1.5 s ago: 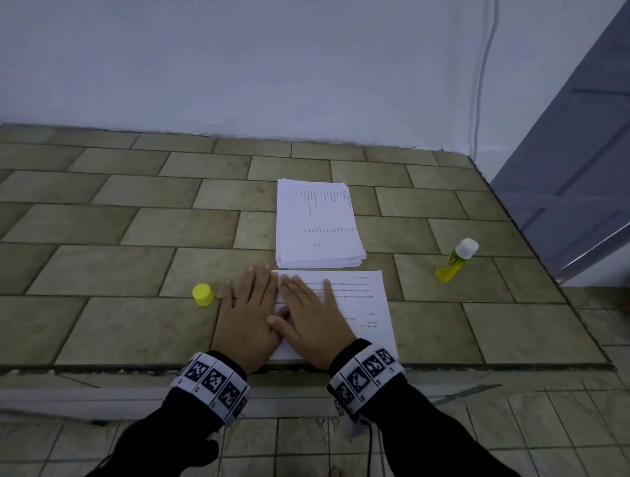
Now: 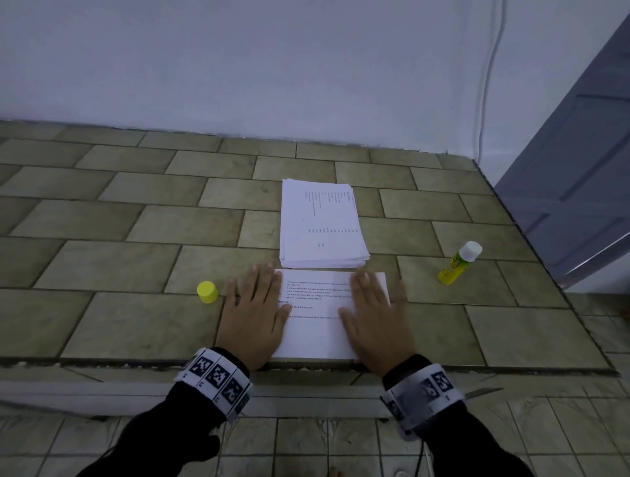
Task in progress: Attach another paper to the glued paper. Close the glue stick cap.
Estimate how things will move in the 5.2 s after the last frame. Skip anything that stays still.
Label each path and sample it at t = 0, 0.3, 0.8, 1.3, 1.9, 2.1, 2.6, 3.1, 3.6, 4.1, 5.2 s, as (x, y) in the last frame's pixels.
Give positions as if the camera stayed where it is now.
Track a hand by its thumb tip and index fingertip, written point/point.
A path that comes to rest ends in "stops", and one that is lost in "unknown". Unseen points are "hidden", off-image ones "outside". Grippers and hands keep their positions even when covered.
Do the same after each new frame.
printed white paper sheet: (329, 313) (330, 313) (329, 313) (330, 313) (329, 315) (328, 314) (323, 199) (318, 222) stops
yellow glue stick: (459, 264) (459, 264) (459, 264) (459, 264) (459, 264) (459, 264) (459, 264) (459, 264) (459, 264) (460, 262) (311, 254)
left hand: (288, 302)/(276, 281) (283, 301)/(276, 281) (284, 305)/(276, 281) (285, 299)/(275, 282) (300, 305)/(275, 278) (300, 307)/(276, 276) (301, 311)/(273, 270) (303, 311)/(273, 271) (302, 310)/(274, 273) (301, 310)/(274, 270) (298, 245)/(299, 244)
right hand: (342, 308)/(355, 286) (289, 314)/(293, 296) (330, 307)/(342, 277) (362, 306)/(373, 273) (372, 280)/(372, 268) (379, 269)/(373, 272) (388, 213)/(390, 202) (359, 240)/(359, 238) (354, 234)/(361, 236) (439, 264)/(470, 246) (314, 270)/(318, 249)

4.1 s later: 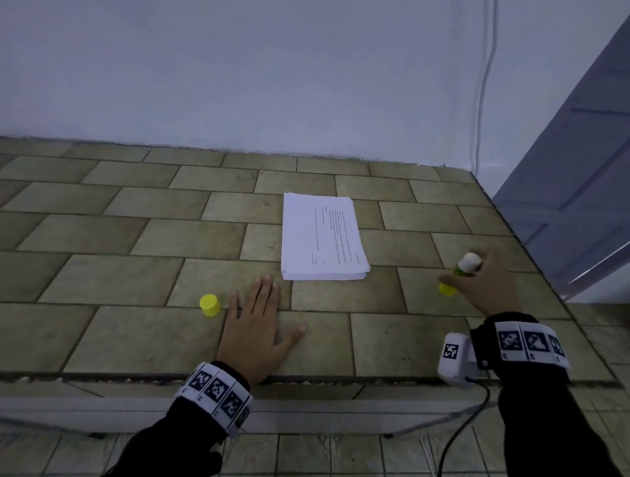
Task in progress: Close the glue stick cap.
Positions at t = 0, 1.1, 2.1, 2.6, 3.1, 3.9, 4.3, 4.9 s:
yellow glue stick: (460, 273) (313, 267) (306, 260) (306, 262) (308, 269) (302, 271) (309, 273) (308, 273)
left hand: (303, 323)/(275, 282) (299, 258)/(301, 257) (296, 254)/(301, 251) (298, 254)/(301, 255) (299, 261)/(304, 263) (291, 262)/(296, 265) (295, 262)/(301, 265) (297, 264)/(301, 265)
right hand: (439, 276)/(470, 257) (316, 282)/(319, 262) (335, 264)/(326, 268) (326, 276)/(327, 270) (325, 293)/(335, 271) (329, 274)/(322, 279) (321, 293)/(327, 272) (322, 296)/(329, 272)

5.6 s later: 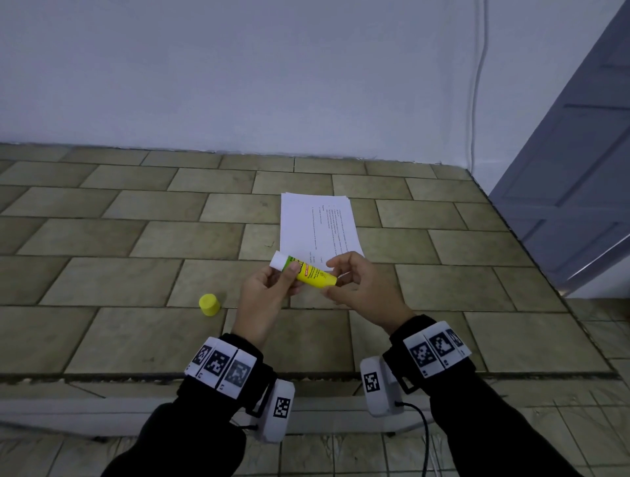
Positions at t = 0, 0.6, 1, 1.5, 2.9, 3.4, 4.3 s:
yellow glue stick: (304, 271) (307, 274) (303, 271) (301, 272) (302, 274) (329, 268) (331, 272)
yellow glue stick cap: (209, 304) (209, 304) (209, 304) (209, 304) (209, 304) (209, 304) (280, 259)
left hand: (293, 264)/(298, 266) (295, 264)/(298, 265) (291, 262)/(296, 267) (292, 261)/(297, 266) (292, 263)/(299, 268) (322, 273)/(306, 263) (285, 263)/(279, 255)
right hand: (321, 288)/(327, 268) (319, 296)/(330, 273) (323, 289)/(327, 278) (326, 279)/(321, 282) (321, 285)/(320, 280) (326, 282)/(331, 267) (325, 280)/(333, 273)

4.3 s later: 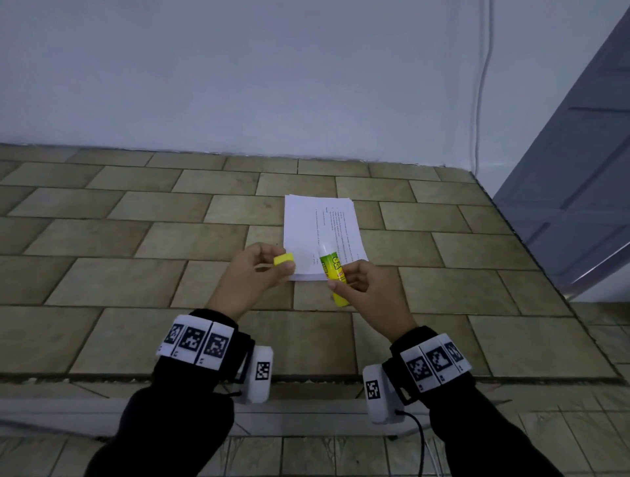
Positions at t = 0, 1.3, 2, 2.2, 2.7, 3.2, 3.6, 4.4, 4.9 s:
yellow glue stick: (335, 274) (331, 282) (332, 284) (331, 288) (329, 284) (328, 287) (331, 284) (331, 291) (332, 291)
yellow glue stick cap: (285, 262) (305, 269) (304, 274) (302, 279) (301, 274) (300, 278) (303, 274) (302, 283) (302, 284)
left hand: (289, 265)/(282, 257) (299, 253)/(303, 275) (309, 268)/(303, 273) (305, 297)/(308, 270) (301, 281)/(303, 268) (300, 261)/(294, 275) (303, 271)/(301, 254) (304, 270)/(303, 280) (305, 268)/(304, 281)
right hand: (329, 282)/(336, 276) (328, 292)/(329, 279) (330, 291)/(328, 275) (329, 291)/(326, 281) (330, 286)/(325, 276) (328, 289)/(324, 278) (331, 285)/(325, 278) (332, 292)/(328, 286) (331, 294)/(327, 287)

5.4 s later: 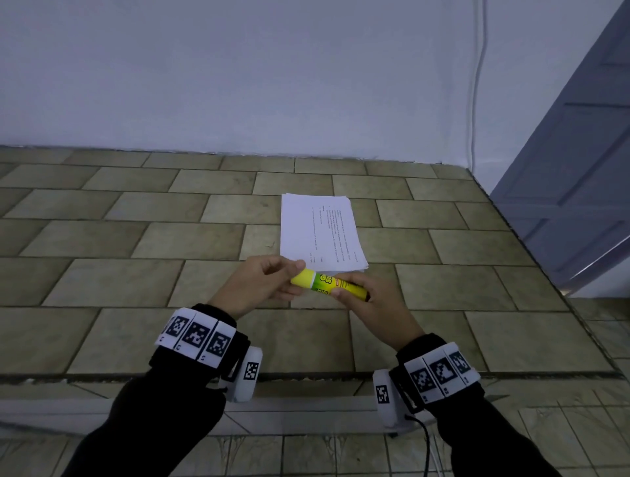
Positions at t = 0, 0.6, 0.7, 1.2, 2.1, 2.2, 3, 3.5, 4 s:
yellow glue stick: (333, 285) (330, 285) (328, 284) (331, 285) (325, 282) (325, 285) (386, 273) (399, 294) (398, 292)
yellow glue stick cap: (303, 278) (300, 277) (298, 279) (304, 276) (306, 268) (304, 270) (390, 251) (407, 279) (407, 277)
left hand: (303, 264)/(306, 270) (304, 278)/(308, 268) (306, 268)/(307, 271) (312, 283)/(313, 272) (308, 270)/(305, 261) (309, 266)/(305, 265) (292, 283)/(287, 266) (283, 312)/(266, 291) (275, 303)/(262, 286)
right hand: (333, 289)/(328, 279) (331, 281)/(321, 278) (329, 284)/(320, 280) (332, 281)/(325, 282) (326, 293)/(323, 275) (323, 295)/(322, 278) (379, 280)/(389, 274) (386, 306)/(397, 295) (385, 309)/(395, 299)

